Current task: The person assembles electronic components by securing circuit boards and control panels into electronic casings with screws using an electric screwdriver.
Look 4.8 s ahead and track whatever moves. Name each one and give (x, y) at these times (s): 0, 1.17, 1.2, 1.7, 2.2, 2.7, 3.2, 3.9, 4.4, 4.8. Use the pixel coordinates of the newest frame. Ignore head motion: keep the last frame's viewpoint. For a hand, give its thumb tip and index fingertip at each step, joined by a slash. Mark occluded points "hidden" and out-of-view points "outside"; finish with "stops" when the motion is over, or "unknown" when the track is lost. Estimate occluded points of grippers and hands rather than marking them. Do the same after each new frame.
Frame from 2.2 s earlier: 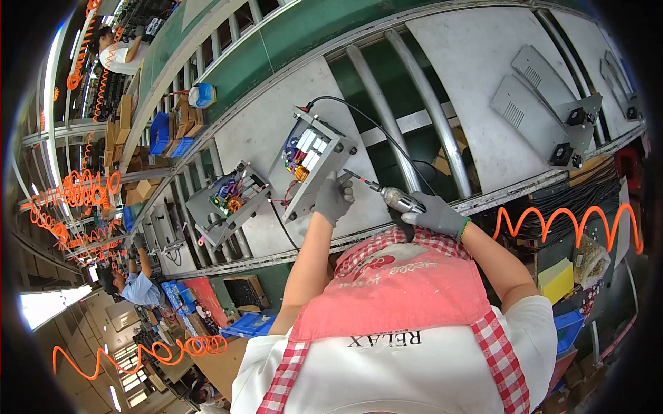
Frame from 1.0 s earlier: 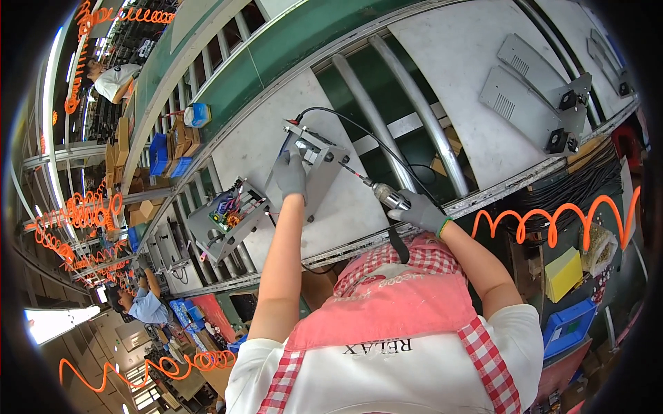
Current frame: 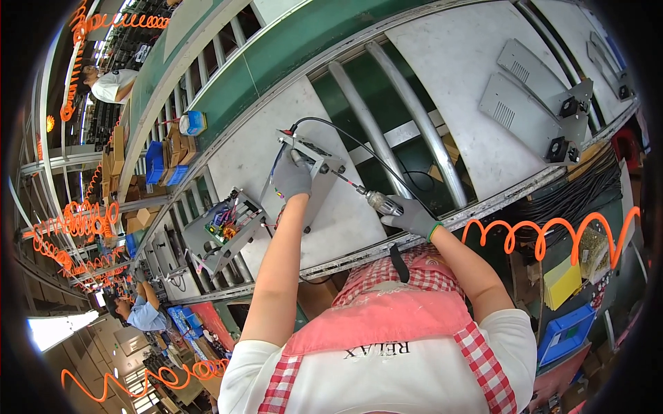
silver power screwdriver: (383, 204) (343, 243) (343, 241) (341, 218) hidden hidden hidden (342, 235) stops
metal chassis with circuit board: (311, 174) (285, 175) (284, 178) (251, 226) stops
gray control panel with orange knob: hidden hidden hidden outside (331, 405) (306, 409) (236, 413) (181, 293) (234, 379) (289, 400)
left hand: (293, 152)/(290, 151) (309, 177)/(304, 172) (317, 178)/(314, 172) (267, 334)/(270, 330) (325, 385)/(327, 387) (306, 409)/(307, 409) outside (305, 345)/(303, 342) (259, 386)/(253, 375) (292, 408)/(294, 406)
right hand: (385, 221)/(385, 202) (358, 247)/(356, 230) (356, 245)/(354, 227) (352, 221)/(350, 211) (273, 292)/(270, 286) (257, 356)/(253, 353) (257, 381)/(247, 378) (199, 258)/(194, 242) (239, 371)/(226, 356) (219, 332)/(222, 327)

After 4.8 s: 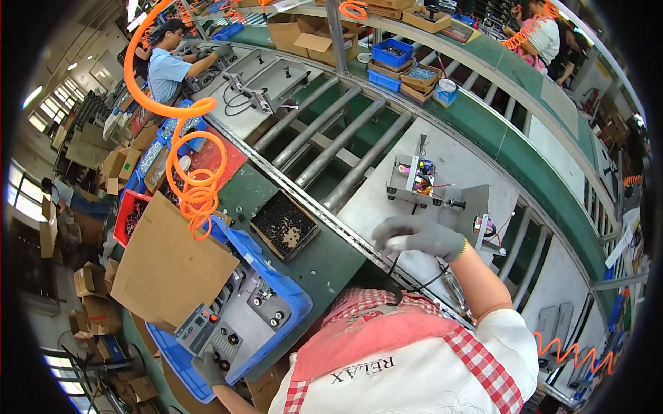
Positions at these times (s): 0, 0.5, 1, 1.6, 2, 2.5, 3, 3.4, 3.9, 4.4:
gray control panel with orange knob: (210, 336) (256, 301) (395, 212) (422, 166) stops
gray control panel with orange knob: (265, 301) (265, 301) (265, 301) (262, 300) (257, 296) (230, 300) (469, 323) (517, 253) (488, 215) (487, 213)
left hand: (208, 349)/(208, 347) (242, 329)/(222, 301) (265, 315)/(259, 314) (285, 312)/(282, 313) (261, 315)/(255, 314) (219, 330)/(218, 316) (425, 342)/(416, 318) (496, 234)/(490, 232) (461, 187)/(456, 197) (460, 211)/(458, 212)
right hand: (389, 249)/(374, 243) (319, 307)/(296, 281) (429, 216)/(416, 195) (444, 156)/(437, 153) (434, 152)/(436, 154) (441, 152)/(449, 154) (455, 317)/(453, 288) (517, 274)/(526, 241) (506, 219)/(503, 203) (502, 221)/(498, 211)

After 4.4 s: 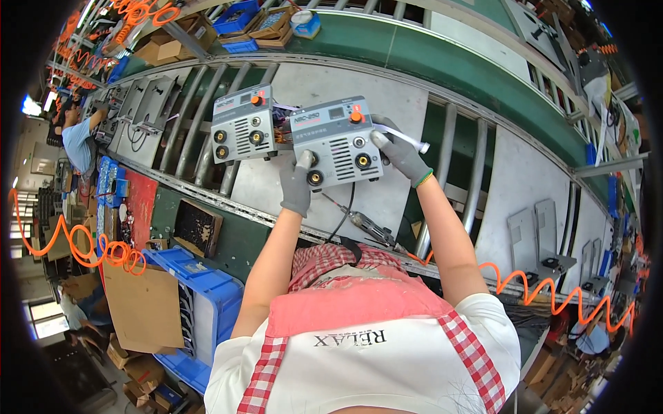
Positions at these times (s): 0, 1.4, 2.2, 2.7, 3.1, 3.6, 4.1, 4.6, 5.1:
silver power screwdriver: (373, 229) (370, 215) (379, 218) (310, 186) (250, 186) (262, 172) (266, 162) (260, 97) (264, 86)
gray control panel with orange knob: (336, 143) (295, 149) stops
left hand: (306, 153)/(312, 152) (408, 246)/(401, 236) (326, 183)/(338, 166) (217, 157)/(231, 152) (226, 156)/(240, 161) (218, 152)/(231, 160) (233, 167)/(248, 166) (234, 129)/(236, 126) (244, 135)/(256, 131)
right hand: (372, 141)/(372, 128) (397, 213)/(391, 206) (356, 235)/(350, 218) (252, 226)/(251, 105) (181, 217)/(158, 149) (192, 198)/(178, 138) (195, 182)/(187, 131) (197, 113)/(195, 83) (200, 106)/(197, 83)

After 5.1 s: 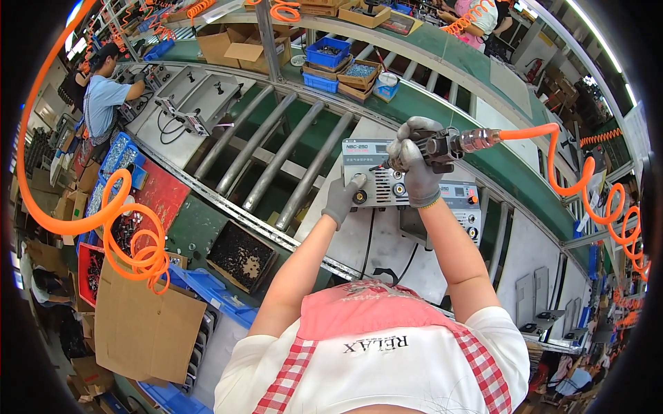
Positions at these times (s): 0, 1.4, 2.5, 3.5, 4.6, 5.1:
silver power screwdriver: (433, 151) (517, 261) (535, 252) (518, 228) (541, 249) (537, 250)
left hand: (362, 180)/(363, 178) (382, 217)/(389, 210) (420, 222)/(419, 229) (441, 222)/(438, 220) (439, 220)/(448, 227) (437, 223)/(445, 226)
right hand: (404, 146)/(411, 123) (518, 263)/(533, 223) (527, 244)/(537, 221) (503, 220)/(513, 201) (545, 253)/(549, 224) (539, 250)/(546, 224)

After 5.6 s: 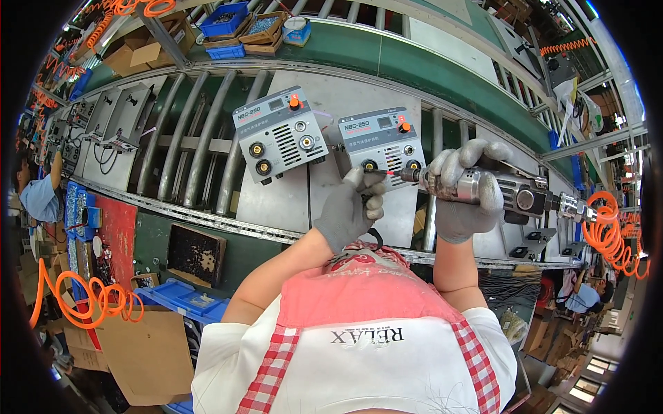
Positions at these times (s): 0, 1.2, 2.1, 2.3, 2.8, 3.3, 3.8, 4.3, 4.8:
silver power screwdriver: (487, 189) (469, 184) (388, 242) (404, 237) (338, 263) (314, 267) (319, 266) (310, 252) (307, 248)
left hand: (363, 168)/(380, 179) (357, 165)/(353, 162) (396, 251)/(390, 228) (364, 242)/(367, 219) (240, 210)/(251, 206) (239, 205)/(250, 210) (256, 200)/(263, 208) (239, 159)/(247, 156) (247, 150)/(262, 138)
right hand: (484, 184)/(495, 146) (432, 169)/(450, 141) (417, 272)/(406, 252) (426, 261)/(390, 254) (352, 292)/(343, 273) (322, 297)/(319, 274) (319, 295)/(321, 275) (305, 279)/(312, 262) (301, 276)/(311, 258)

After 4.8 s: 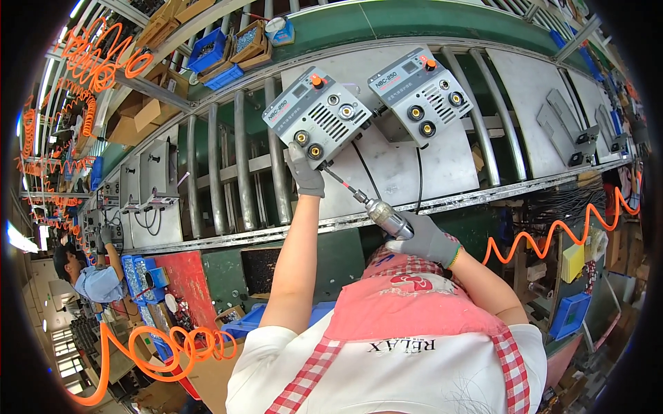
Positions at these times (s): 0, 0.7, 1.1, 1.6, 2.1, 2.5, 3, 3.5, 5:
silver power screwdriver: (386, 217) (382, 214) (411, 220) (425, 221) (429, 201) (428, 181) (421, 181) (415, 179) (463, 225)
metal chassis with circuit board: (345, 148) (345, 148) (345, 148) (345, 148) (345, 148) (345, 148) (331, 154) (329, 154) (350, 148)
gray control panel with orange knob: (317, 117) (317, 117) (317, 117) (317, 117) (317, 117) (309, 105) (305, 130) (305, 130) (317, 118)
left hand: (290, 145)/(300, 130) (290, 143)/(298, 129) (307, 177)/(307, 171) (342, 169)/(353, 170) (352, 156)/(361, 160) (357, 111)/(349, 126) (347, 78)/(329, 88) (341, 77)/(325, 88) (403, 159)/(409, 171)
right hand: (391, 247)/(393, 227) (387, 242)/(388, 228) (416, 251)/(414, 224) (432, 250)/(426, 226) (440, 229)/(433, 208) (437, 209)/(434, 198) (428, 207)/(425, 194) (421, 204)/(418, 191) (468, 255)/(463, 232)

